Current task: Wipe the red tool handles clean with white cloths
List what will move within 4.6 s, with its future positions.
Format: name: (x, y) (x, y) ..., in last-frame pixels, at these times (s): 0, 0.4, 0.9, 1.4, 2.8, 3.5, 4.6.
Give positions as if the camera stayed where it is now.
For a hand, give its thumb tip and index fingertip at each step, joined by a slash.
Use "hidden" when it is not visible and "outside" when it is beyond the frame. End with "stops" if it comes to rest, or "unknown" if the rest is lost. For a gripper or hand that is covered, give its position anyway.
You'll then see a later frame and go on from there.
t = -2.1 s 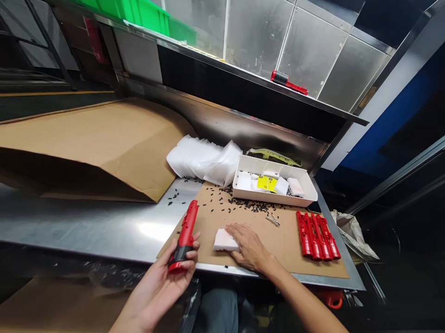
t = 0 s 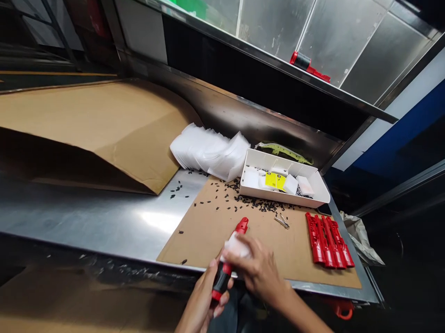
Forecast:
red tool handle with black grip: (227, 263) (228, 261) (222, 263) (217, 258) (221, 258) (225, 253) (229, 259)
white folded wiping cloth: (236, 247) (239, 235) (230, 255) (234, 232) (246, 226) (245, 221) (247, 230)
left hand: (221, 261)/(229, 258) (221, 262)/(229, 259) (215, 265)/(224, 265) (209, 268)/(214, 268) (215, 256)/(224, 252) (219, 254)/(219, 245) (222, 277)/(212, 251)
right hand: (235, 269)/(221, 257) (236, 266)/(222, 254) (235, 260)/(222, 247) (234, 252)/(220, 243) (245, 233)/(233, 222) (247, 234)/(235, 226) (240, 256)/(230, 241)

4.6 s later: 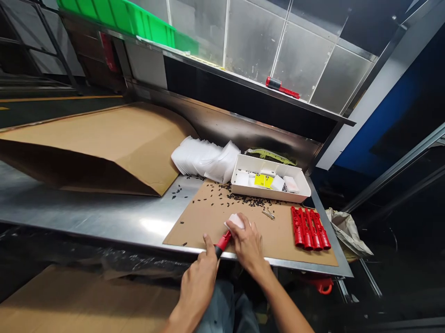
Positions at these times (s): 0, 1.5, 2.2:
red tool handle with black grip: (221, 245) (213, 248) (210, 248)
left hand: (215, 258)/(207, 240) (205, 247)/(215, 250) (204, 248)/(213, 247)
right hand: (230, 241)/(222, 230) (227, 245)/(217, 234) (228, 230)/(222, 219)

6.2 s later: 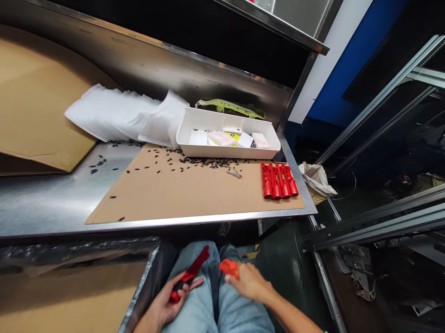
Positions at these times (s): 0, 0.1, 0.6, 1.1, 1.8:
red tool handle with black grip: (191, 273) (189, 273) (189, 271) (201, 259) (200, 264)
orange air blow gun: (230, 269) (217, 290) (222, 269) (256, 271) (256, 294)
left hand: (186, 273)/(191, 273) (186, 273)/(191, 274) (185, 274)/(190, 274) (203, 265)/(199, 267) (193, 263)/(200, 263)
right hand: (223, 286)/(228, 281) (220, 291)/(227, 282) (222, 276)/(230, 278) (254, 281)/(252, 280) (260, 297)/(259, 293)

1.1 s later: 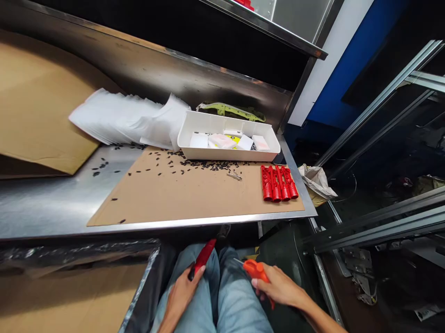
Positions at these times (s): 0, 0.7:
orange air blow gun: (257, 273) (256, 296)
left hand: (204, 266)/(200, 268) (194, 264)/(200, 264)
right hand: (255, 283)/(253, 282) (260, 299)/(260, 295)

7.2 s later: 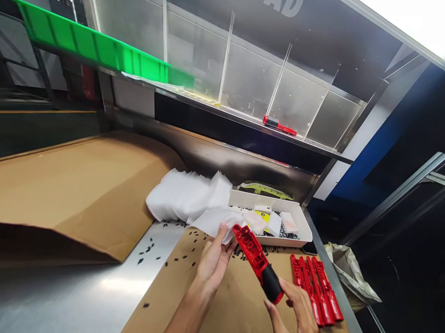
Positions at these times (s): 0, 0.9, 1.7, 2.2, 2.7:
red tool handle with black grip: (257, 263) (245, 276) (206, 270) (210, 295) (187, 315)
white foam sleeve: (218, 224) (219, 241) (198, 258) (198, 297) (172, 321)
left hand: (226, 227)/(230, 222) (228, 253)/(223, 235) (209, 292)/(222, 278) (189, 289)/(206, 281) (180, 304)/(198, 296)
right hand: (272, 296)/(277, 285) (265, 316)/(271, 294) (228, 301)/(233, 278) (210, 303)/(208, 298) (199, 318)/(214, 293)

